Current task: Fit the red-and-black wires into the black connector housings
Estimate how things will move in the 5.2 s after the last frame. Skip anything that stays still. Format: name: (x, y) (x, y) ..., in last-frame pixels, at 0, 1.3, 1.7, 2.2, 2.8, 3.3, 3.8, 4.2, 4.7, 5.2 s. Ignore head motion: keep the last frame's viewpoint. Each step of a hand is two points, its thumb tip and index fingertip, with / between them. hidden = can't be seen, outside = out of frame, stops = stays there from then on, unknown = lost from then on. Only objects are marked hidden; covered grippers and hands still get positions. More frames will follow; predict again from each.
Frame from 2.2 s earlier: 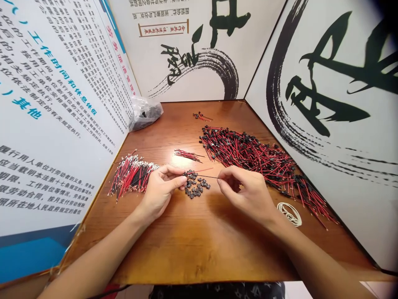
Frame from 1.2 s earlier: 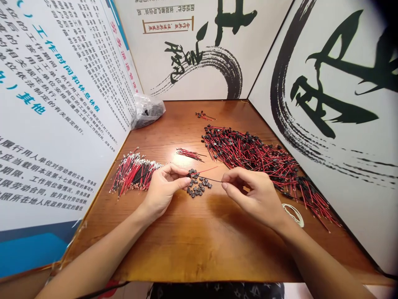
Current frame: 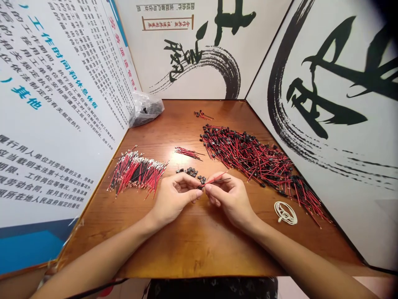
red-and-black wire pair with black connector: (208, 183) (204, 186) (202, 179) (198, 176) (202, 190) stops
left hand: (206, 192)/(201, 186) (201, 189)/(201, 184) (194, 181)/(194, 176) (187, 174)/(186, 169) (202, 192)/(205, 188) (198, 189)/(201, 193) (198, 190)/(201, 194) (198, 190)/(201, 194) (194, 193)/(200, 198) (197, 191)/(199, 194)
right hand: (204, 185)/(208, 185) (206, 183)/(209, 188) (207, 181)/(202, 182) (210, 179)/(207, 180) (205, 189)/(202, 195) (206, 192)/(202, 193) (206, 192)/(209, 197) (204, 192)/(205, 194) (203, 196)/(209, 197) (207, 195)/(201, 195)

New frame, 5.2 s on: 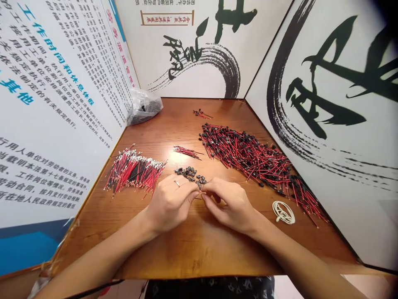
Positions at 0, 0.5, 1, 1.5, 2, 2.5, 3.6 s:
right hand: (206, 195)/(200, 195) (205, 198)/(209, 199) (206, 200)/(205, 198) (203, 199)/(207, 203) (203, 201)/(204, 198) (203, 199)/(207, 201) (204, 200)/(209, 202)

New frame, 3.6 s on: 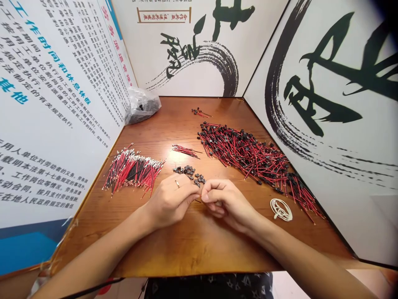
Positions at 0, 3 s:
right hand: (202, 199)/(207, 200) (180, 203)/(168, 204)

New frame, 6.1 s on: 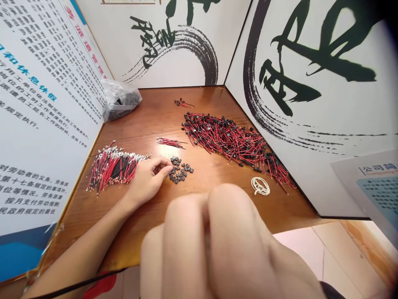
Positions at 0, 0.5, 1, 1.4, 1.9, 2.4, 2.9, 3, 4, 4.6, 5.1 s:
red-and-black wire pair with black connector: (170, 165) (171, 166) (173, 165) (170, 169) (175, 173) (175, 170) (175, 170) (175, 169) (177, 167) (177, 169) (177, 175)
left hand: (171, 167)/(172, 170) (172, 167)/(172, 170) (173, 166)/(173, 170) (171, 167)/(171, 171) (174, 171)/(176, 178) (171, 172)/(176, 170) (168, 169)/(172, 167) (167, 168)/(170, 166) (166, 168)/(169, 167) (172, 172)/(175, 172) (175, 178)/(177, 182)

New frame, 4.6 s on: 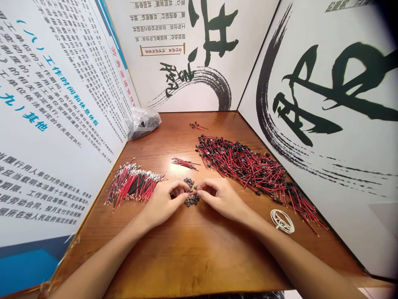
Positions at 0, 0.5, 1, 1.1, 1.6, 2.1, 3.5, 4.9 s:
left hand: (187, 194)/(190, 194) (190, 199)/(191, 204) stops
right hand: (199, 191)/(198, 197) (194, 197)/(195, 205) (199, 198)/(191, 194) (198, 199)/(191, 197) (197, 198)/(197, 198) (195, 195)/(191, 195) (197, 195)/(199, 190) (193, 199)/(191, 192)

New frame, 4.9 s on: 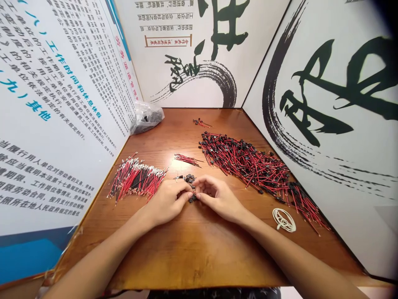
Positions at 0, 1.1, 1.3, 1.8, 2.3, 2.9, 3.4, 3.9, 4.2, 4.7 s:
red-and-black wire pair with black connector: (194, 191) (193, 190) (195, 190) (250, 159) hidden hidden hidden hidden hidden hidden
single red wire: hidden hidden hidden hidden (195, 165) (196, 168) (202, 172) (197, 178) (195, 183) (196, 184)
left hand: (190, 192)/(192, 197) (191, 193)/(192, 198) (192, 192)/(194, 195) (184, 185)/(186, 187) (163, 170)/(168, 169) (167, 177)/(174, 178) (172, 185)/(180, 188) (176, 184)/(178, 186) (178, 183)/(181, 181) (181, 184)/(186, 183)
right hand: (196, 195)/(194, 188) (196, 192)/(193, 191) (198, 192)/(196, 193) (250, 157)/(249, 158) (206, 173)/(202, 175) (208, 172)/(203, 173) (212, 176)/(205, 173) (208, 179)/(206, 183) (206, 184)/(204, 188) (206, 183)/(205, 188)

